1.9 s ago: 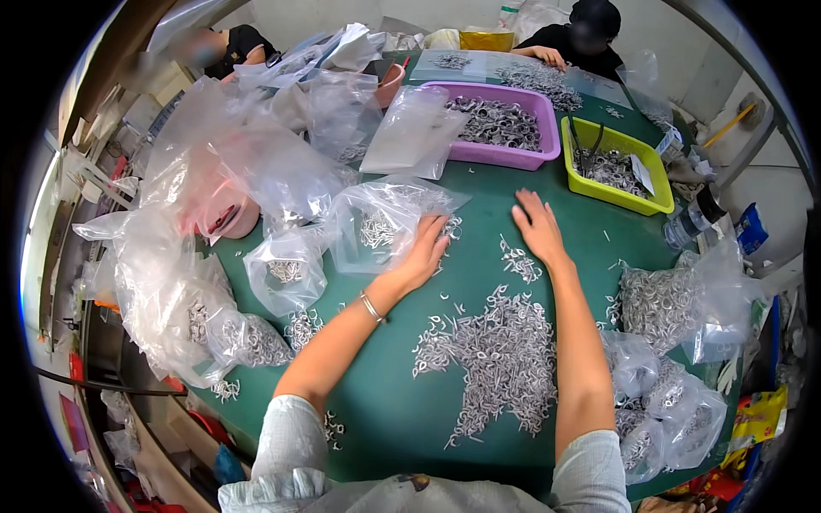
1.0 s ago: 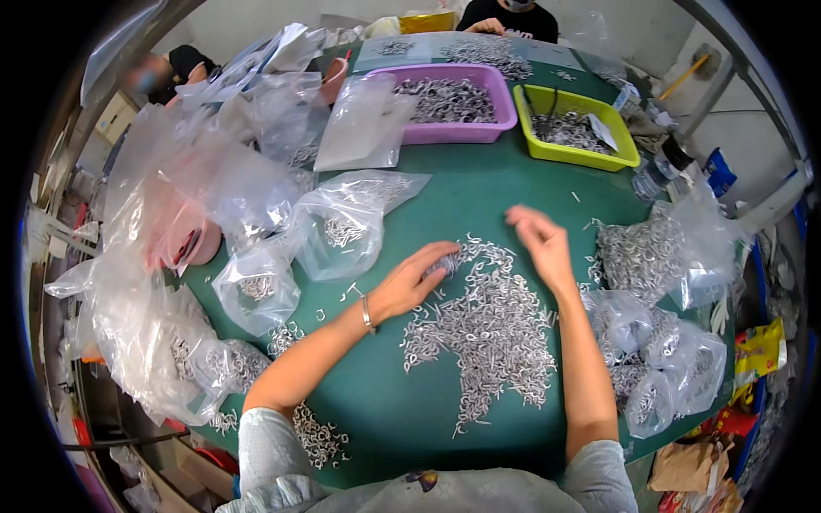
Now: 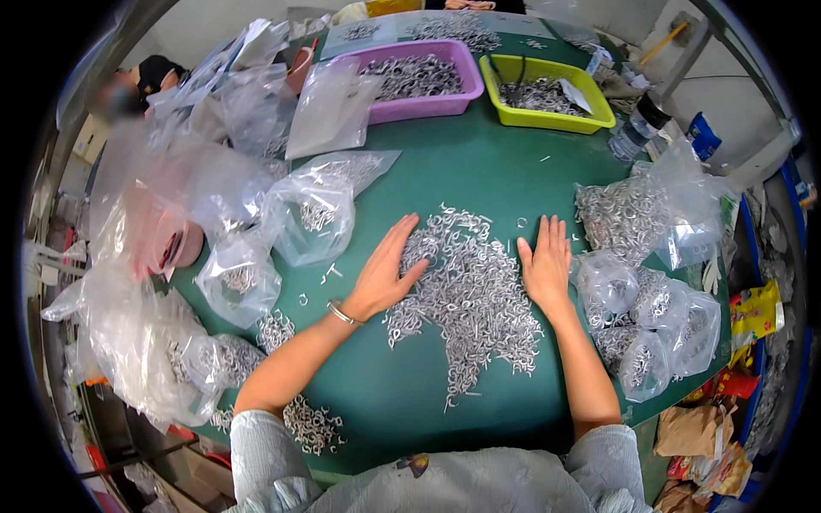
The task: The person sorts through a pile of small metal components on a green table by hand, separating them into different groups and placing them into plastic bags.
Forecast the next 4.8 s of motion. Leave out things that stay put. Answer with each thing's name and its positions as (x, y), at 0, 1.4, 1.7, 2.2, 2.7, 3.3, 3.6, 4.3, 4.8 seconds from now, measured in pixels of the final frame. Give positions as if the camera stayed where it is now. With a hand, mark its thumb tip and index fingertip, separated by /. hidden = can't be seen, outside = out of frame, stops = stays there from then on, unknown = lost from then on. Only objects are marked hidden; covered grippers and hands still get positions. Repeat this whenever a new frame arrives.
left hand: (424, 263)/(415, 219) (423, 279)/(429, 258) (405, 284)/(408, 264) (401, 288)/(400, 269) (397, 286)/(403, 264) (392, 268)/(392, 253) (396, 283)/(395, 268) (407, 290)/(408, 271) (442, 327)/(433, 297)
right hand: (519, 241)/(547, 218) (440, 263)/(445, 253) (444, 258)/(445, 252) (505, 278)/(499, 270) (562, 393)/(555, 376) (649, 351)/(650, 346) (642, 342)/(646, 332) (627, 391)/(633, 383) (475, 264)/(486, 233)

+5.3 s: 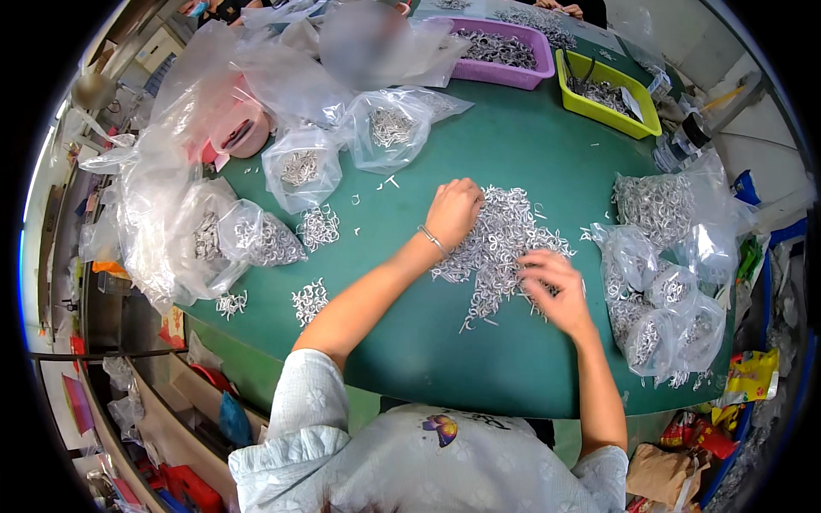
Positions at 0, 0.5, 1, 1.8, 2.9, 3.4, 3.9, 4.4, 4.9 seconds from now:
pile of small silver metal components: (503, 244) (504, 241) (504, 241) (504, 241) (503, 241) (502, 254) (502, 252) (490, 262) (490, 262)
left hand: (478, 205)/(480, 201) (516, 286)/(519, 281) (500, 313)/(513, 304) (491, 327)/(498, 302) (507, 262)/(508, 229) (467, 330)/(480, 298) (458, 293)/(468, 274) (441, 479)/(481, 464) outside
right hand: (528, 279)/(526, 267) (526, 289)/(525, 277) (621, 341)/(622, 337) (560, 300)/(559, 292) (512, 281)/(524, 241) (517, 326)/(523, 294) (494, 326)/(495, 298) (532, 338)/(535, 323) (536, 321)/(547, 300)

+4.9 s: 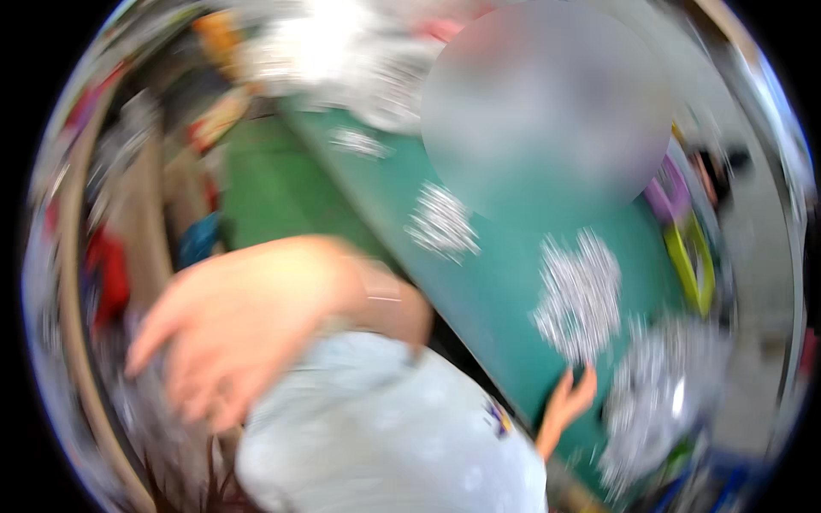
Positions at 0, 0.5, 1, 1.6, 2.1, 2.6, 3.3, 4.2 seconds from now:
pile of small silver metal components: (579, 298) (579, 298) (579, 298) (593, 309) stops
left hand: (148, 327)/(133, 372) (747, 312)/(748, 303) (694, 343)/(694, 336) (536, 355)/(567, 347) (508, 369)/(539, 341) (501, 354)/(526, 341) (525, 315)/(539, 306) (545, 323)/(555, 317)
right hand: (569, 372)/(587, 365) (573, 386)/(590, 381) (566, 398)/(582, 389) (578, 378)/(596, 371) (535, 401)/(569, 382) (521, 409)/(547, 390) (549, 385)/(552, 382) (582, 360)/(571, 354)

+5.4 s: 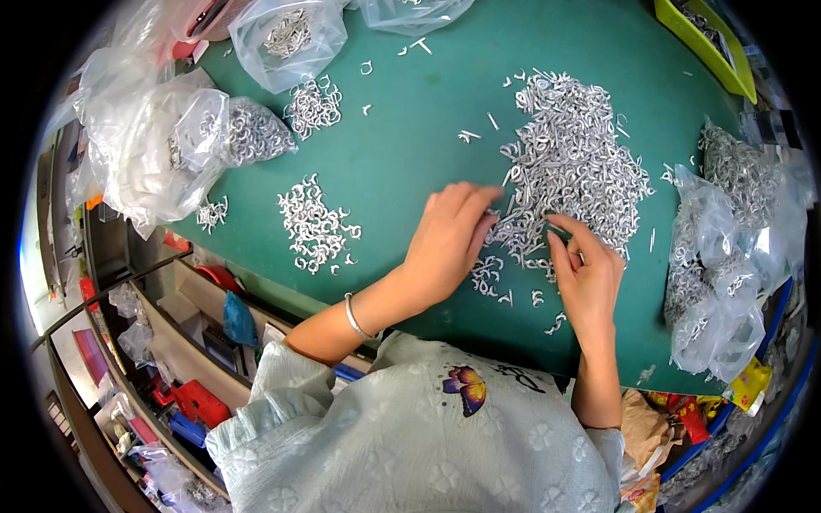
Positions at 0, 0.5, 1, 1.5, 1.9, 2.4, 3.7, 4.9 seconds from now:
pile of small silver metal components: (571, 160) (574, 163) (572, 162) (576, 163) (572, 166) (570, 162) (576, 173) (570, 181)
left hand: (494, 225)/(500, 200) (480, 197)/(484, 188) (467, 213)/(471, 193) (455, 188)/(454, 178) (455, 194)/(472, 169) (470, 238)/(483, 213) (481, 280)/(505, 259) (526, 326)/(557, 314)
right hand: (548, 238)/(551, 215) (512, 226)/(516, 218) (524, 217)/(531, 216) (498, 174)/(504, 175) (498, 229)/(503, 221) (509, 214)/(514, 213) (534, 259)/(545, 244) (596, 285)/(602, 283)

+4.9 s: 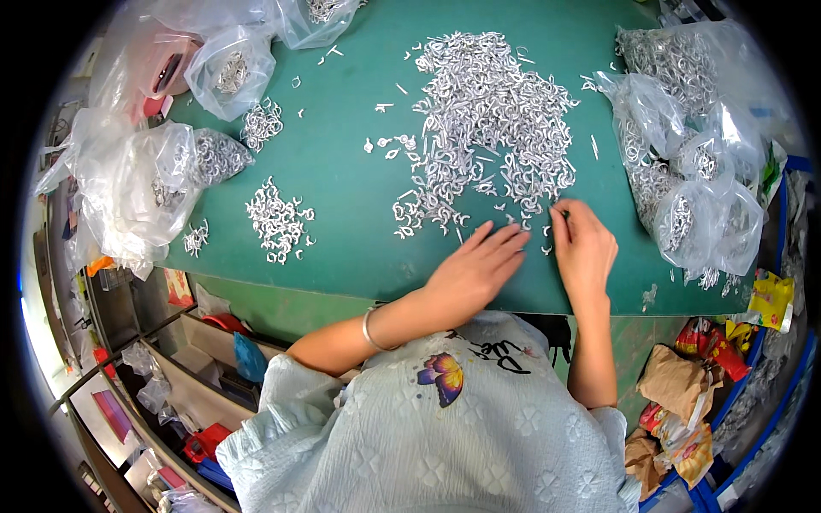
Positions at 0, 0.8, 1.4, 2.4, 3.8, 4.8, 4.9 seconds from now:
left hand: (495, 274)/(522, 251) (506, 223)/(513, 211) (493, 208)/(493, 199) (499, 270)/(522, 239) (496, 241)/(522, 261) (501, 205)/(516, 215) (496, 187)/(503, 190)
right hand: (555, 212)/(560, 209) (560, 233)/(567, 226) (566, 222)/(572, 220) (596, 242)/(597, 229) (517, 271)/(505, 263) (525, 186)/(533, 174) (510, 170)/(520, 157)

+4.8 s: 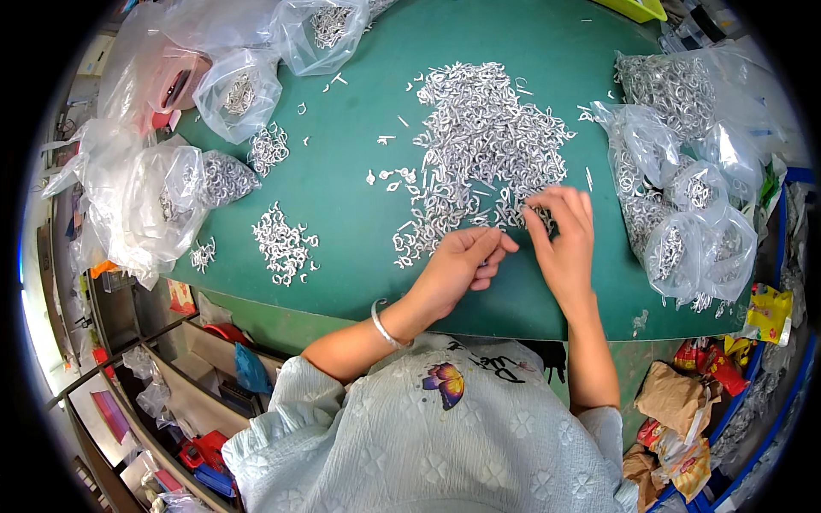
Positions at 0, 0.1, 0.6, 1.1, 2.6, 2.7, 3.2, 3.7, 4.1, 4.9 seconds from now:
pile of small silver metal components: (485, 144) (486, 140) (485, 139) (488, 137) (506, 155) (506, 155) (489, 144) (486, 150) (482, 154) (485, 158)
handful of small silver metal components: hidden hidden (490, 251) hidden hidden (591, 250) hidden hidden hidden hidden
left hand: (497, 237)/(512, 247) (493, 220)/(500, 222) (499, 215)/(517, 232) (478, 196)/(498, 184) (560, 277)/(585, 275) (522, 279)/(553, 286) (504, 226)/(514, 202) (463, 288)/(481, 257) (448, 264)/(473, 240) (480, 303)/(505, 277)
right hand: (522, 218)/(530, 207) (508, 202)/(518, 190) (513, 231)/(518, 210) (540, 266)/(539, 229) (564, 238)/(553, 231) (613, 233)/(599, 221) (713, 192)/(711, 179) (515, 279)/(527, 229) (534, 281)/(554, 235) (522, 302)/(532, 264)

